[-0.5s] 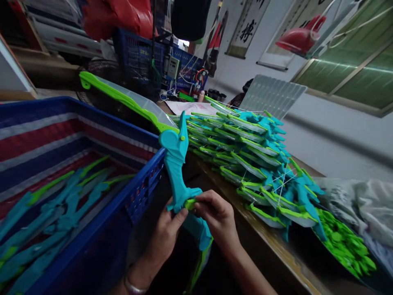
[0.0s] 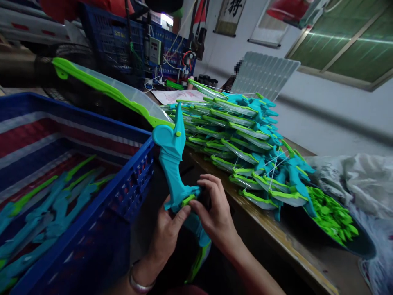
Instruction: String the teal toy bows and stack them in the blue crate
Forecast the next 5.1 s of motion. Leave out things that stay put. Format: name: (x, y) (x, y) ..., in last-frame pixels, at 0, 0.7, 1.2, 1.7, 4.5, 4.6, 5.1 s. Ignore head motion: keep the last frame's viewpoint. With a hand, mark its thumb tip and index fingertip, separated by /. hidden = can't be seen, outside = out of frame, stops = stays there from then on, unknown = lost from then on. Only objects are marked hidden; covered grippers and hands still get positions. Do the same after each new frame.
teal and green toy bow: (182, 198) (213, 217) (220, 219) (217, 223) (210, 204) (215, 215) (236, 282)
small green plastic cap: (188, 200) (219, 222) (225, 224) (219, 226) hidden hidden hidden
small green plastic cap: hidden hidden hidden hidden (293, 239) (280, 257) outside
left hand: (190, 204)/(188, 195) (217, 225)/(210, 212) (222, 226)/(216, 212) (218, 226)/(211, 218) (210, 224)/(221, 188) (209, 238)/(229, 207) (235, 287)/(245, 290)
right hand: (194, 199)/(195, 185) (227, 224)/(229, 219) (235, 228)/(227, 206) (226, 232)/(227, 216) (301, 240)/(287, 234) (290, 258)/(276, 250) outside

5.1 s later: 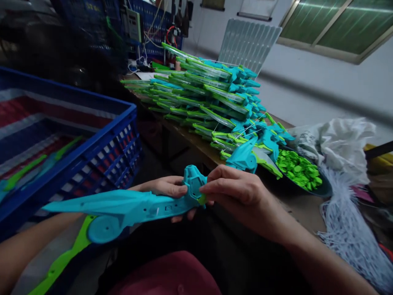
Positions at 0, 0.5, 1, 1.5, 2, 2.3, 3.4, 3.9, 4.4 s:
teal and green toy bow: (193, 190) (190, 200) (190, 201) (200, 219) (199, 229) (208, 217) hidden hidden (179, 176)
small green plastic cap: (202, 199) (197, 207) (197, 202) (203, 226) (199, 237) (208, 223) hidden hidden (177, 178)
left hand: (188, 188)/(202, 198) (190, 201)/(205, 213) (195, 211)/(204, 217) (206, 241)/(190, 231) (203, 240)/(196, 231) (211, 231)/(200, 225) unknown
right hand: (208, 192)/(199, 195) (202, 201)/(187, 206) (200, 197)/(192, 193) (204, 226)/(203, 215) (199, 238)/(202, 229) (211, 228)/(213, 218) (325, 221)/(319, 209) unknown

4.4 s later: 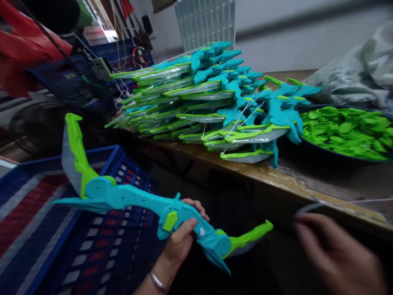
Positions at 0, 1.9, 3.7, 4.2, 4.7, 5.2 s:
teal and green toy bow: (172, 217) hidden (198, 225) (200, 242) (192, 247) (142, 230)
small green plastic cap: (170, 220) hidden (196, 230) hidden hidden hidden
white bowstring: (344, 202) (311, 221) hidden hidden (176, 202) (142, 227)
right hand: (287, 221)/(282, 217) outside unknown

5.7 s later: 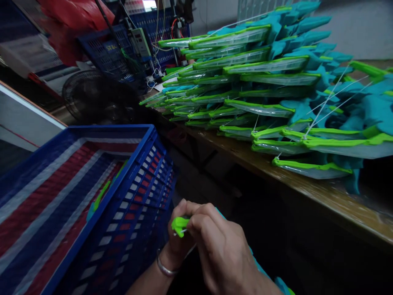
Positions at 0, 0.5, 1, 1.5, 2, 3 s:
teal and green toy bow: (184, 227) (201, 246) (229, 278) (226, 270) (219, 266) (218, 260)
white bowstring: (185, 231) (305, 264) (231, 226) (312, 265) (314, 268) (315, 271)
right hand: (196, 234)/(187, 235) (202, 216)/(196, 208) (242, 184)/(235, 188) (202, 208)/(209, 215) (206, 209)/(202, 216) (212, 205)/(209, 211)

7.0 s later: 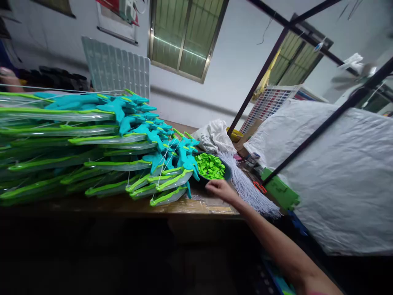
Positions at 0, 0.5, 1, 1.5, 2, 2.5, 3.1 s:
teal and green toy bow: hidden hidden (115, 216) (191, 254) (197, 270) (190, 271) (176, 279)
small green plastic cap: hidden hidden hidden (205, 278) (201, 280) (193, 278) (177, 288)
right hand: (206, 186)/(205, 190) (195, 162)/(197, 162) (213, 164)/(211, 161) (210, 274)/(210, 277) (210, 280)/(207, 286) (201, 276)/(201, 282) outside/(177, 275)

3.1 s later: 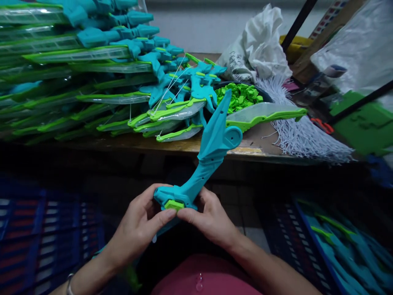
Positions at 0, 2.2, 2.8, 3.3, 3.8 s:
teal and green toy bow: (174, 198) hidden (132, 195) (124, 213) (118, 221)
small green plastic cap: hidden hidden (149, 170) (113, 228) (116, 227)

